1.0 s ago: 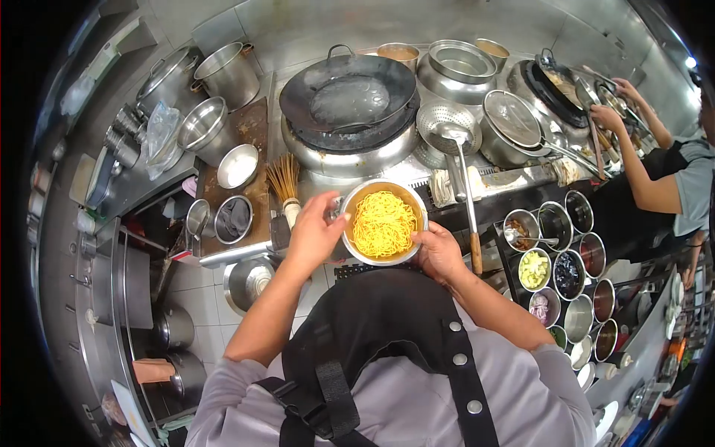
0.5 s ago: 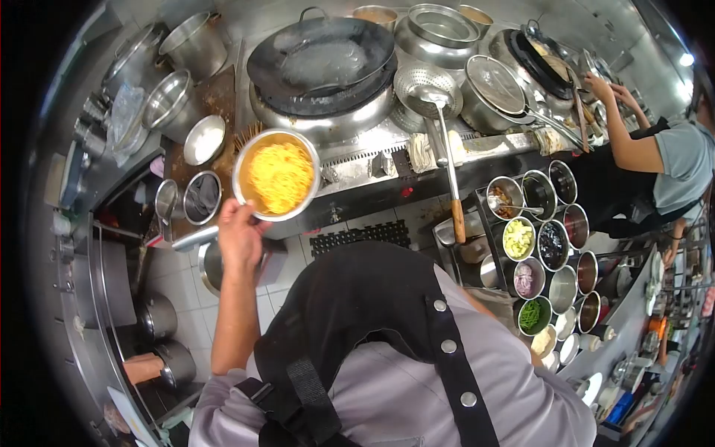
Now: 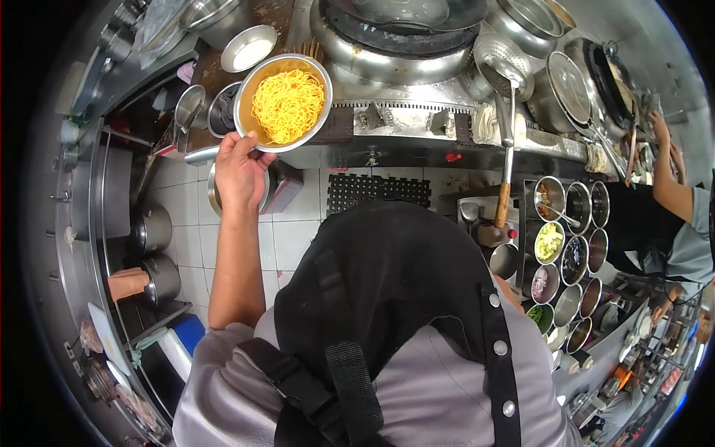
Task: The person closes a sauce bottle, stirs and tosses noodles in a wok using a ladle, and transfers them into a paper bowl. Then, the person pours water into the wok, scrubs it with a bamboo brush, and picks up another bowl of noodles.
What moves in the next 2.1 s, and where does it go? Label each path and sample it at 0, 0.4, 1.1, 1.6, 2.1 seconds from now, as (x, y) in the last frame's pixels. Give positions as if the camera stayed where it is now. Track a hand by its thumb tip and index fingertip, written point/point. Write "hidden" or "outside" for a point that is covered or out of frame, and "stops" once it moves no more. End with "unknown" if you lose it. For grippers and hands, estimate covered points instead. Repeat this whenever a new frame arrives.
metal bowl of yellow noodles: (284, 103) (289, 103) (309, 110) (421, 179) (465, 277)
left hand: (249, 129)/(247, 134) (254, 127)/(250, 132) (275, 121)/(270, 120) (383, 170)/(380, 168) (436, 270)/(432, 269)
right hand: (479, 285)/(476, 273) (490, 294)/(485, 281) (511, 316)/(508, 311) (417, 334)/(420, 330) (452, 417)/(455, 416)

